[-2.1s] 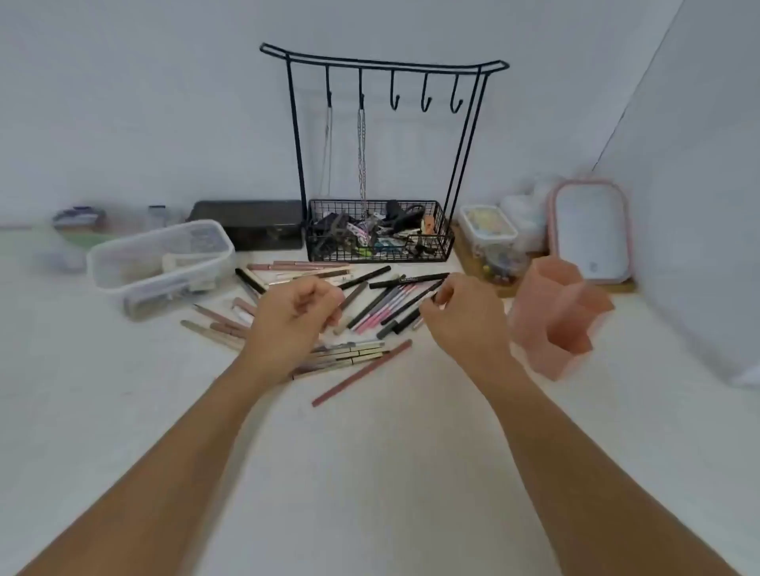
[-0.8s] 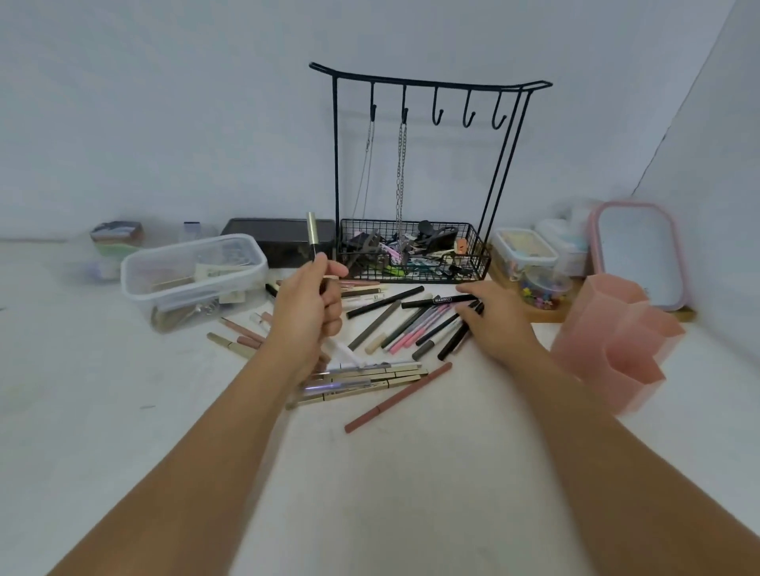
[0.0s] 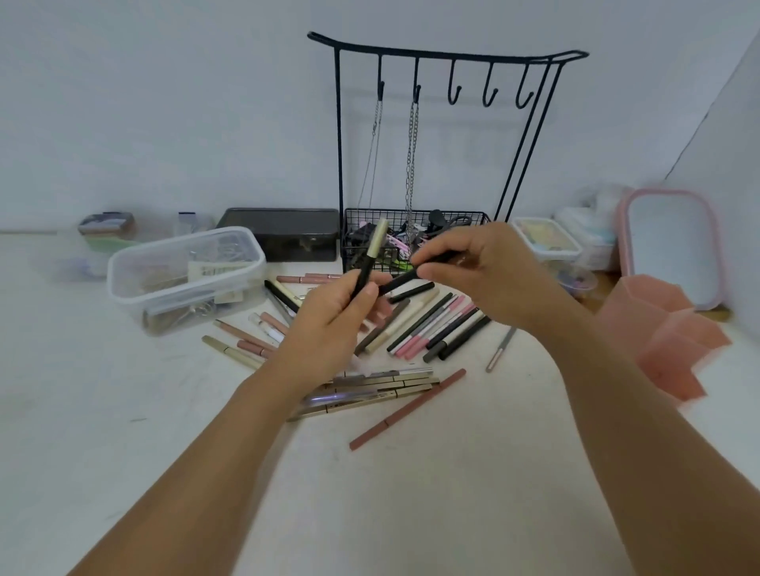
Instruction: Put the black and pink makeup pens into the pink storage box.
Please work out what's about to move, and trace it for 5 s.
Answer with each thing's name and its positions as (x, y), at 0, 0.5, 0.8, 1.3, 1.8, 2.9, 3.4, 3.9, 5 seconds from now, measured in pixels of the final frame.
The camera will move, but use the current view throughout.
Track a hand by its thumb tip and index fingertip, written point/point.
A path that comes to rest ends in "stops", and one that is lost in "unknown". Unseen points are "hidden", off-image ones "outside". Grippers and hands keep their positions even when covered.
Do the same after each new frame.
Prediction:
bunch of black and pink makeup pens: (366, 266) (331, 275) (321, 274) (357, 284) (382, 302) (338, 274) (343, 285) (312, 267) (354, 280)
thick black makeup pen: (464, 335) (461, 340) (470, 334) (394, 319) (417, 281) hidden hidden hidden hidden
white makeup pen with gray cap: (445, 340) (445, 340) (445, 340) (445, 340) (445, 340) (417, 254) (356, 282) hidden hidden
long black makeup pen: (406, 293) (406, 293) (406, 293) hidden hidden hidden hidden (391, 306) (392, 270)
left hand: (369, 286)/(392, 281) (356, 282)/(356, 311) (347, 282)/(344, 305) (379, 286)/(387, 320) (400, 317)/(389, 341) (377, 285)/(381, 313) (388, 299)/(382, 333) (358, 281)/(336, 323) (387, 295)/(389, 337)
right hand: (422, 271)/(413, 262) (474, 321)/(475, 315) (481, 332)/(467, 324) (417, 308)/(406, 305) (398, 306)/(412, 254) (415, 252)/(414, 262) (365, 291)/(357, 286) (415, 300)/(412, 284) (403, 249)/(397, 223)

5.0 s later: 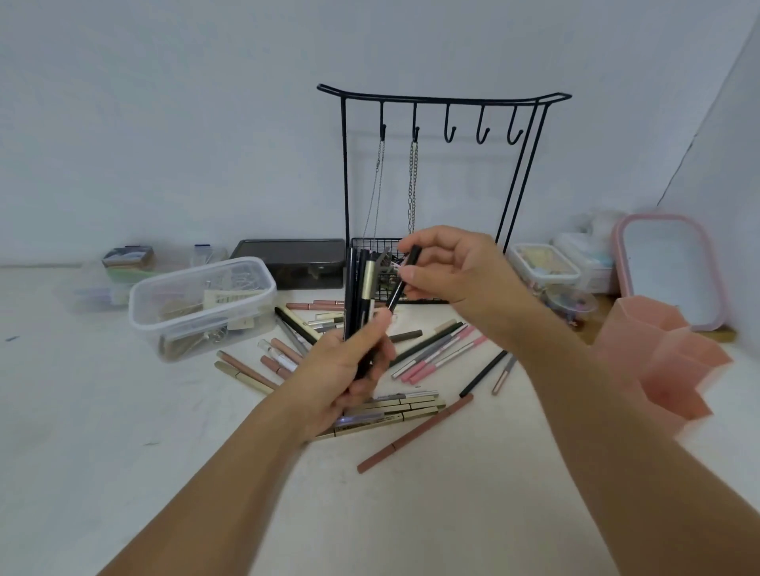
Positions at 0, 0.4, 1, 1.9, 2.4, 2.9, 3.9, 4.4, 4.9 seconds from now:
bunch of black and pink makeup pens: (360, 304) (331, 291) (275, 287) (307, 292) (317, 294) (333, 301) (344, 306) (323, 300) (339, 301)
gray-brown makeup pen: (405, 336) (405, 336) (393, 305) hidden hidden hidden hidden hidden hidden
cream makeup pen with beige cap: (390, 357) (390, 357) (390, 357) (397, 351) (408, 337) (386, 296) (370, 285) (336, 278) (355, 280)
dark gray-green makeup pen: (425, 343) (425, 343) (425, 343) (425, 343) (425, 343) (425, 343) (425, 343) (426, 345) (399, 299)
left hand: (391, 318)/(395, 359) (373, 302)/(363, 333) (330, 285)/(315, 319) (347, 293)/(346, 330) (360, 301)/(341, 344) (375, 303)/(373, 340) (389, 317)/(381, 330) (381, 315)/(365, 333) (394, 327)/(378, 336)
right hand: (406, 274)/(400, 250) (400, 321)/(397, 303) (415, 309)/(414, 319) (430, 342)/(417, 322) (429, 341)/(433, 335) (386, 307)/(383, 320) (400, 302)/(392, 301) (440, 341)/(435, 336) (386, 311)/(389, 312)

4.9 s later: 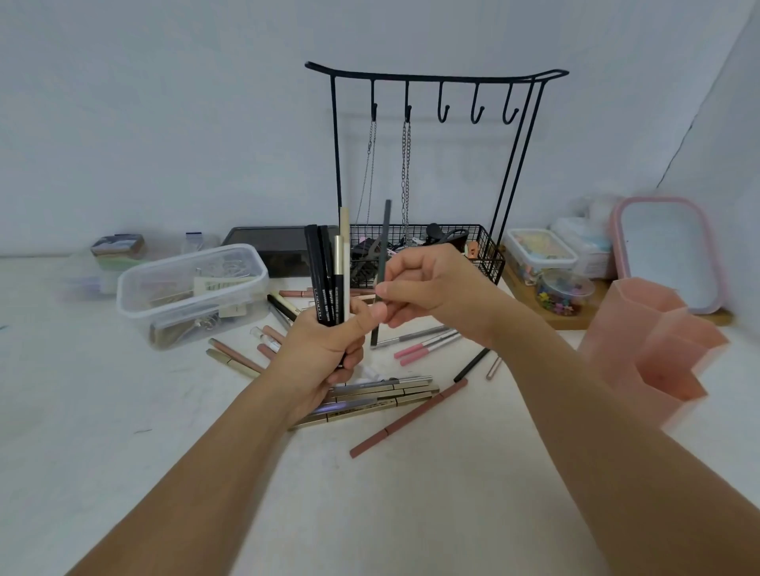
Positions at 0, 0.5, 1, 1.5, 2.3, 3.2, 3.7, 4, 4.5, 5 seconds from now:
bunch of black and pink makeup pens: (329, 285) (338, 288) (320, 282) (319, 280) (350, 292) (326, 282) (332, 284) (344, 291) (334, 283) (326, 283)
dark gray-green makeup pen: (381, 272) (355, 277) (340, 266) (338, 264) hidden hidden hidden hidden hidden hidden
thin silver makeup pen: (414, 336) (414, 336) (413, 340) (412, 334) (380, 258) (345, 281) (354, 273) hidden hidden hidden
pink and silver makeup pen: (427, 343) (427, 343) (427, 343) (427, 343) hidden (428, 335) (406, 264) (370, 284) (353, 266) (337, 266)
pink and silver makeup pen: (438, 346) (438, 346) (438, 346) (438, 346) (438, 346) (438, 346) (438, 346) (438, 346) (438, 346) (431, 299)
left hand: (385, 311)/(370, 321) (380, 317)/(374, 329) (370, 300)/(351, 329) (365, 285)/(349, 327) (407, 333)/(383, 332) (372, 294)/(363, 333) (390, 310)/(377, 322) (409, 334)/(385, 336) (385, 298)/(366, 325) (371, 289)/(362, 323)
right hand: (378, 295)/(381, 296) (367, 304)/(370, 306) (444, 334)/(435, 327) (439, 340)/(433, 329) (375, 292)/(376, 290) (452, 344)/(449, 335) (400, 278)/(400, 283) (369, 304)/(370, 303) (397, 304)/(403, 301) (445, 312)/(450, 317)

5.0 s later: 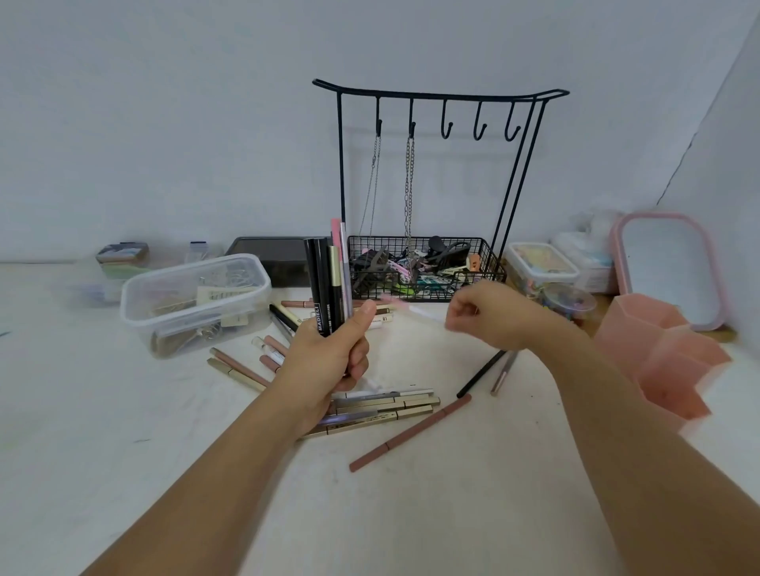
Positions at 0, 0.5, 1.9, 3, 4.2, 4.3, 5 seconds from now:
bunch of black and pink makeup pens: (329, 295) (348, 301) (330, 293) (351, 306) (328, 296) (331, 296) (344, 307)
pink and silver makeup pen: (341, 279) (367, 287) hidden hidden hidden hidden hidden
pink and silver makeup pen: (433, 314) (396, 274) hidden hidden hidden hidden hidden
slim black makeup pen: (484, 371) (484, 371) (453, 366) (382, 287) (336, 275) (338, 276) (350, 288)
slim gray and silver makeup pen: (506, 372) (506, 372) (506, 372) (506, 372) (504, 397) (497, 392) (379, 304)
left hand: (374, 302)/(364, 335) (404, 334)/(389, 348) (384, 306)/(368, 334) (405, 336)/(390, 340) (375, 304)/(381, 327) (378, 305)/(382, 326) (387, 314)/(408, 340)
right hand: (446, 325)/(452, 330) (389, 310)/(389, 319) (456, 372)/(456, 357) (378, 301)/(377, 296) (505, 408)/(492, 394) (495, 401)/(487, 391) (376, 304)/(376, 293)

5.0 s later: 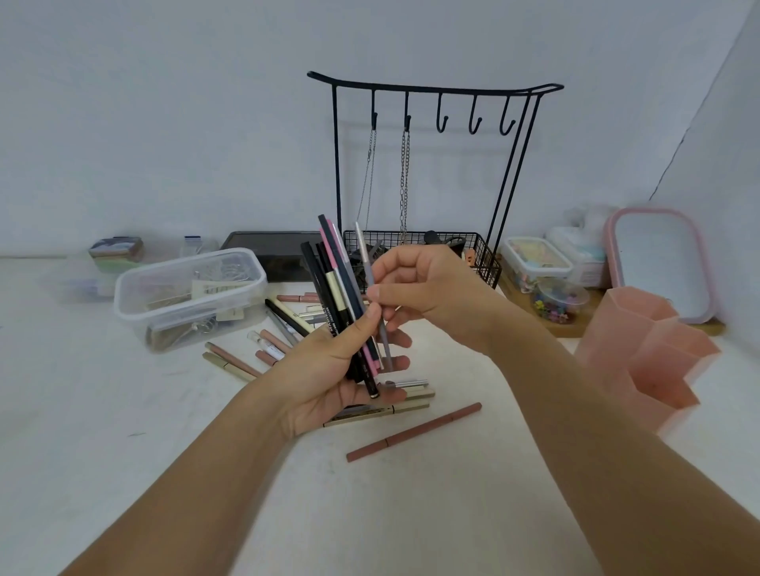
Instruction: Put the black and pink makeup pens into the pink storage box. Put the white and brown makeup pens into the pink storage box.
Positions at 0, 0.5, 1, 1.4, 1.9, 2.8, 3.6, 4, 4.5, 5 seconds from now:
pink hexagonal storage box: (647, 356) (647, 356) (647, 356) (647, 356) (654, 344) (539, 375) (533, 377) (553, 333) (561, 334) (561, 334)
bunch of black and pink makeup pens: (340, 299) (374, 290) (467, 300) (538, 380) (642, 356) (669, 290) (584, 330) (609, 301) stops
reddish-brown makeup pen: (414, 432) (414, 432) (414, 432) (414, 432) (414, 432) (414, 432) (414, 432) (414, 432) (414, 432) (396, 427)
left hand: (383, 306)/(403, 332) (407, 341)/(402, 342) (385, 308)/(439, 307) (486, 392)/(499, 386) (493, 428)/(507, 425) (528, 382)/(495, 293) (511, 384)/(502, 331) (482, 368)/(479, 348) (386, 363)/(386, 353) (286, 341)/(297, 356)
right hand: (371, 296)/(371, 286) (320, 310)/(334, 264) (428, 261)/(434, 301) (502, 356)/(505, 385) (635, 363)/(648, 386) (662, 235)/(660, 258) (553, 343)/(540, 314) (564, 322)/(581, 300) (419, 386)/(411, 356) (406, 425)/(405, 426)

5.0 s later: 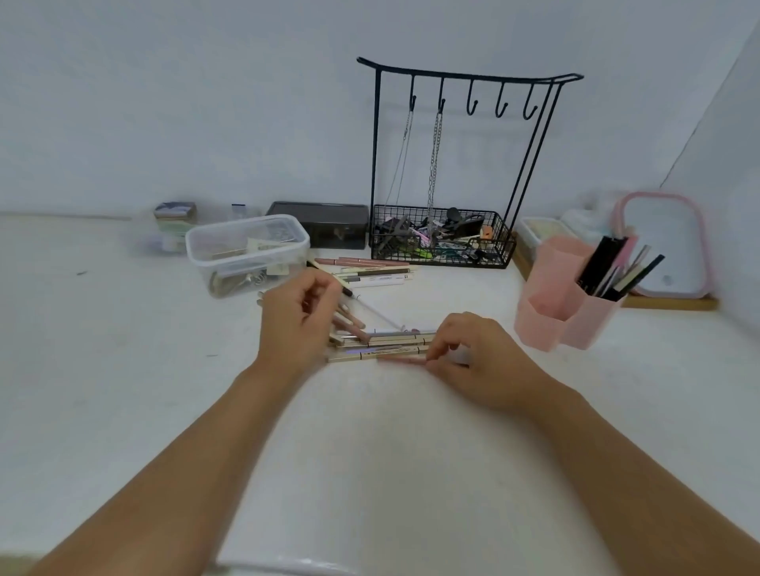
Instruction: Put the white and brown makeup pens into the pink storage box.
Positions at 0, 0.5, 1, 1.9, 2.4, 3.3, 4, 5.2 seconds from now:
reddish-brown makeup pen: (422, 361) (400, 327) (379, 318) (384, 303) stops
white makeup pen: (378, 314) (378, 314) (378, 314) (350, 250) (288, 239) (284, 245) (284, 234) (277, 243)
pale yellow makeup pen: hidden hidden hidden hidden (330, 268) (331, 273) (317, 221) (285, 226)
white makeup pen: (380, 283) (380, 283) (380, 283) (380, 283) (380, 283) hidden hidden (351, 227)
left hand: (334, 285)/(343, 298) (347, 282)/(343, 303) (346, 292)/(354, 296) (353, 239)/(367, 246) (298, 242)/(314, 259) (292, 249)/(311, 260) (319, 235)/(323, 245) (316, 231)/(314, 258)
right hand: (429, 362)/(428, 362) (404, 329)/(398, 322) (387, 317)/(387, 320) (369, 269)/(363, 268) (395, 270)/(392, 269) (344, 277)/(356, 283) (342, 265)/(336, 271) (362, 263)/(365, 275)

